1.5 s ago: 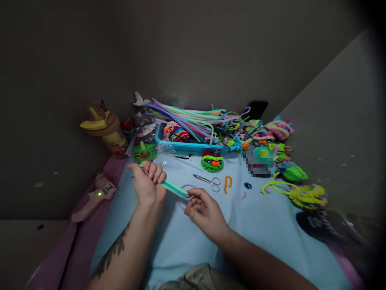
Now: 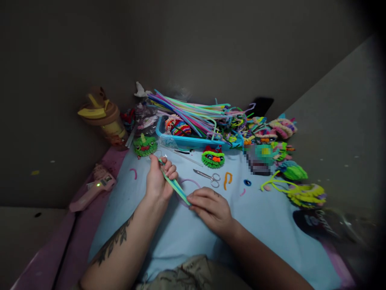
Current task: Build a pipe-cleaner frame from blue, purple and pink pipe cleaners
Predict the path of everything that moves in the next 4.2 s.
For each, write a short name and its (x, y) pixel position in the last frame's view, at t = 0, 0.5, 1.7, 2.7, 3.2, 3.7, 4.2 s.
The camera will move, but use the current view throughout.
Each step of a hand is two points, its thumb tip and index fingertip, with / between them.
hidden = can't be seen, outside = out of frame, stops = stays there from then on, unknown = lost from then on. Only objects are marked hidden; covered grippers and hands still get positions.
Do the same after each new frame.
blue and mint green pipe cleaner bunch: (176, 187) (179, 182) (192, 172) (220, 184) (213, 182) stops
left hand: (153, 153)/(164, 162) (159, 155)/(172, 160) (208, 179)/(203, 179) (197, 182)/(202, 181) (192, 181)/(199, 181) stops
right hand: (193, 206)/(186, 200) (201, 199)/(193, 199) (217, 190)/(217, 188) (217, 181)/(216, 182) (228, 178)/(216, 182) (228, 187)/(218, 186) (235, 188)/(222, 184)

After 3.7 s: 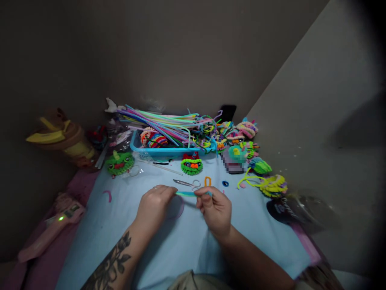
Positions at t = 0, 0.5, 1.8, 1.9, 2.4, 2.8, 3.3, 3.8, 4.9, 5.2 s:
blue and mint green pipe cleaner bunch: (189, 194) (188, 194) (182, 209) (171, 199) (145, 187) (153, 190) (163, 181) (170, 186) (177, 191) (177, 191)
small metal scissors: (189, 184) (189, 184) (189, 184) (189, 184) (188, 186) (189, 185) (198, 191) (185, 206) (185, 197) (185, 197)
left hand: (170, 194)/(176, 193) (172, 196)/(178, 195) (191, 204)/(192, 215) (179, 191)/(179, 201) (154, 176)/(155, 183) (160, 180)/(164, 188) (165, 183)/(162, 193) (170, 188)/(167, 197) (172, 195)/(175, 201) (171, 195)/(175, 200)
right hand: (201, 195)/(193, 195) (208, 195)/(197, 193) (195, 183)/(192, 191) (196, 179)/(191, 179) (198, 187)/(195, 190) (200, 188)/(197, 190) (190, 208)/(187, 200) (183, 232)/(172, 223) (203, 205)/(180, 216) (199, 208)/(182, 215)

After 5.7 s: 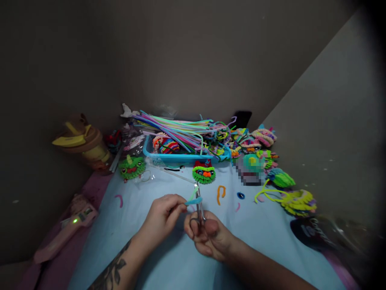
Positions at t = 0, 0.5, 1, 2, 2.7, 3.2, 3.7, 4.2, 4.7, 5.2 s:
blue and mint green pipe cleaner bunch: (191, 201) (191, 202) (188, 199) (192, 216) (192, 212) (187, 202) (169, 182) (180, 190) (192, 203) (192, 201)
small metal scissors: (200, 209) (203, 210) (207, 217) (205, 220) (206, 215) (203, 212) (181, 200) (188, 181) stops
left hand: (184, 206)/(188, 211) (183, 208)/(187, 210) (183, 200)/(185, 208) (193, 217)/(189, 228) (186, 216)/(188, 223) (180, 203)/(181, 211) (170, 187)/(170, 197) (180, 196)/(179, 204) (190, 208)/(191, 217) (190, 206)/(191, 209)
right hand: (215, 227)/(195, 233) (220, 214)/(203, 234) (228, 235)/(186, 238) (235, 238)/(194, 244) (231, 233)/(207, 246) (213, 213)/(191, 220) (196, 201)/(194, 197) (191, 193)/(190, 189) (191, 198)/(193, 204) (191, 199)/(195, 204)

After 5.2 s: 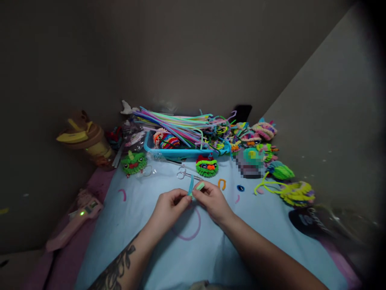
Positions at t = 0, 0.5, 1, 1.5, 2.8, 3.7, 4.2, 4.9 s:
blue and mint green pipe cleaner bunch: (192, 193) (190, 197) (192, 211) (193, 215) (172, 184) (203, 196) (210, 203) (211, 195)
short blue pipe cleaner: hidden hidden hidden hidden hidden (181, 184) (193, 192) (196, 203)
short mint green pipe cleaner: hidden hidden hidden hidden (203, 178) (198, 188) stops
left hand: (191, 198)/(192, 201) (189, 194)/(189, 197) (194, 206)/(188, 204) (195, 207)/(192, 206) (177, 184)/(168, 181) (189, 191)/(190, 193) (194, 197)/(192, 204) (198, 202)/(188, 212)
right hand: (192, 191)/(195, 195) (198, 187)/(200, 191) (193, 194)/(197, 197) (191, 197)/(198, 200) (217, 174)/(225, 160) (205, 182)/(204, 186) (203, 185)/(199, 187) (200, 194)/(200, 199)

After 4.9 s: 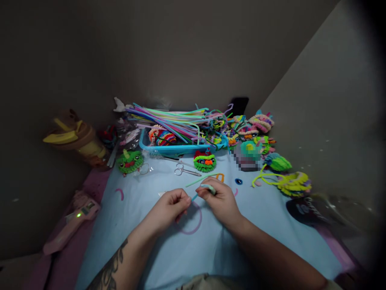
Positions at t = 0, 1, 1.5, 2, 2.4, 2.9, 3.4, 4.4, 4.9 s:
blue and mint green pipe cleaner bunch: (208, 189) (216, 186) (218, 189) (232, 176) (231, 179) (222, 186) (220, 188) (211, 188) (209, 188)
short blue pipe cleaner: (194, 198) (195, 195) (195, 193) (194, 182) (192, 184) (192, 187) (194, 187) (177, 175) (181, 182)
left hand: (195, 198)/(186, 207) (192, 199)/(185, 206) (192, 199)/(186, 206) (180, 190)/(178, 191) (174, 191)/(174, 192) (185, 193)/(186, 187) (186, 195)/(188, 189) (180, 182)/(177, 186) (186, 190)/(185, 194)
right hand: (197, 190)/(197, 194) (200, 189)/(201, 188) (204, 186)/(202, 188) (222, 172)/(220, 175) (219, 172)/(222, 178) (211, 181)/(211, 186) (208, 183)/(208, 188) (205, 180)/(200, 171) (204, 180)/(200, 180)

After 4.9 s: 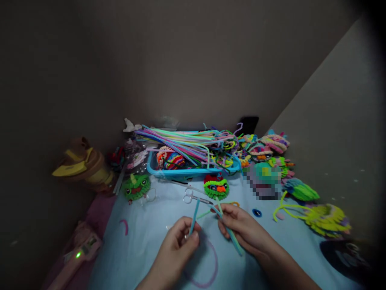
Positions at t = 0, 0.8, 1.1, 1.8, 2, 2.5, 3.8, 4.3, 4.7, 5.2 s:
blue and mint green pipe cleaner bunch: (227, 228) (239, 234) (226, 248) (213, 234) hidden hidden hidden hidden hidden hidden
short blue pipe cleaner: (194, 219) (192, 224) (192, 224) (170, 207) (176, 200) (187, 211) (179, 214) (184, 221) (188, 227) (186, 227)
short blue pipe cleaner: hidden hidden hidden hidden (192, 223) (197, 214) (193, 209) (195, 215) (200, 222) (202, 223)
left hand: (202, 234)/(200, 235) (208, 243)/(203, 241) (209, 246)/(201, 221) (184, 222)/(183, 215) (190, 215)/(189, 211) (191, 218)/(191, 219) (192, 223)/(186, 211) (194, 225)/(186, 213) (197, 229)/(189, 220) (199, 234)/(191, 228)
right hand: (221, 217)/(215, 215) (229, 222)/(226, 211) (213, 238)/(212, 220) (210, 219)/(207, 205) (195, 229)/(194, 220) (194, 225)/(197, 226) (196, 233)/(197, 233) (196, 233)/(196, 223) (192, 237)/(195, 224) (194, 234)/(196, 227)

